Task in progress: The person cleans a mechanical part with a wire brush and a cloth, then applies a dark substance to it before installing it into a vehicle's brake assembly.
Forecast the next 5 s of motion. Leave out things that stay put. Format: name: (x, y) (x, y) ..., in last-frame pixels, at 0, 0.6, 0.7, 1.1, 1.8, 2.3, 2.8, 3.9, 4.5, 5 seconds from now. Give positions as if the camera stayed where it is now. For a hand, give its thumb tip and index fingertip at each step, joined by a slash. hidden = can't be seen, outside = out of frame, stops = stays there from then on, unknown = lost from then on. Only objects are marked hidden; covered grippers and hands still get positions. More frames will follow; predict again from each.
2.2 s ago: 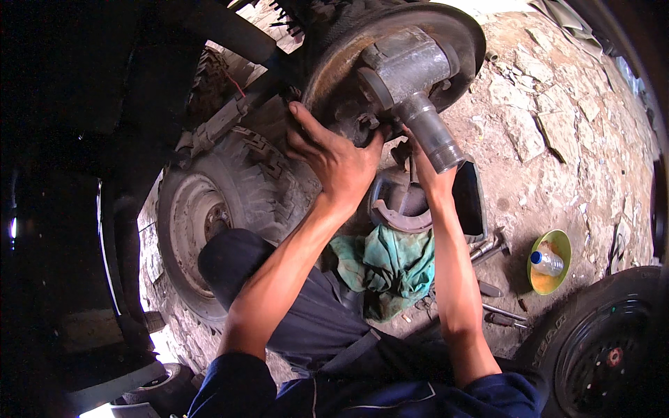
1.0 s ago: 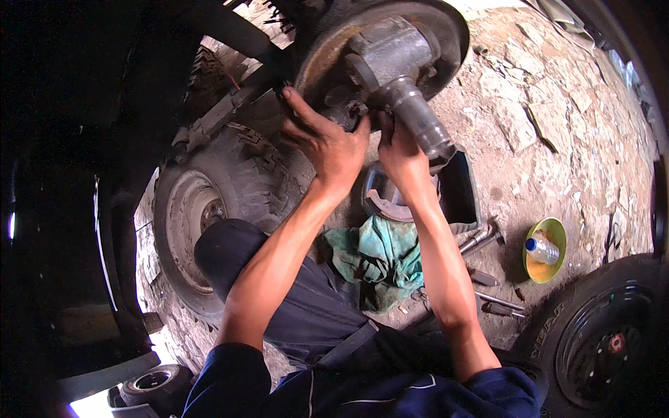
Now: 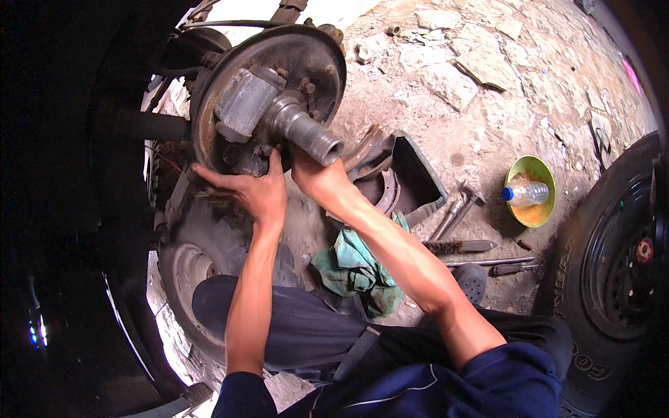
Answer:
right hand: (296, 152)/(292, 141) (289, 165)/(287, 144) (288, 164)/(287, 145) (315, 142)/(317, 143) (306, 126)/(321, 127) (314, 118)/(329, 114) (315, 113)/(329, 126) (311, 113)/(327, 122) (313, 108)/(332, 112) (306, 86)/(322, 101)

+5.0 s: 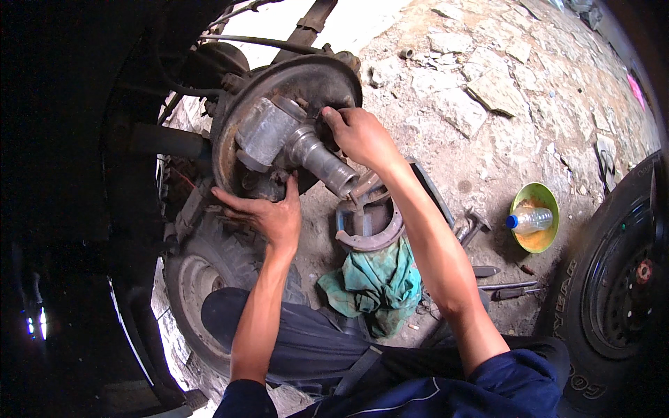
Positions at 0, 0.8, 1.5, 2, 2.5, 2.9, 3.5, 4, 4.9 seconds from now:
left hand: (294, 176)/(212, 193) (295, 174)/(216, 188) (294, 174)/(217, 184) (290, 174)/(213, 182) (293, 175)/(213, 180) (291, 178)/(212, 179) (283, 176)/(210, 176) (272, 183)/(211, 175) (362, 197)/(361, 202)
right hand: (322, 114)/(336, 128) (321, 110)/(335, 125) (322, 112)/(340, 115) (315, 179)/(318, 160) (311, 174)/(312, 158) (311, 172)/(308, 154) (337, 154)/(336, 167) (400, 150)/(396, 156) (359, 185)/(357, 186)

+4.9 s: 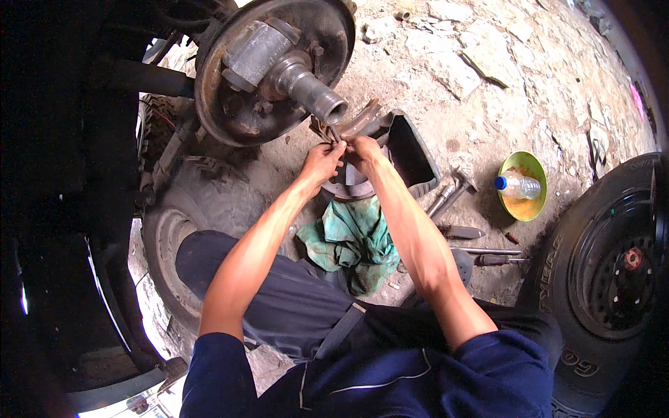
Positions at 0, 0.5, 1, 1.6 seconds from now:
rusty curved brake shoe with attached lever: (358, 122) (365, 108) (374, 87) (367, 90)
left hand: (347, 143)/(345, 150) (344, 145)/(343, 155) (341, 143)/(341, 147) (354, 125)/(356, 139)
right hand: (343, 135)/(341, 136) (354, 122)/(360, 116) (371, 97)/(381, 85) (367, 97)/(375, 85)

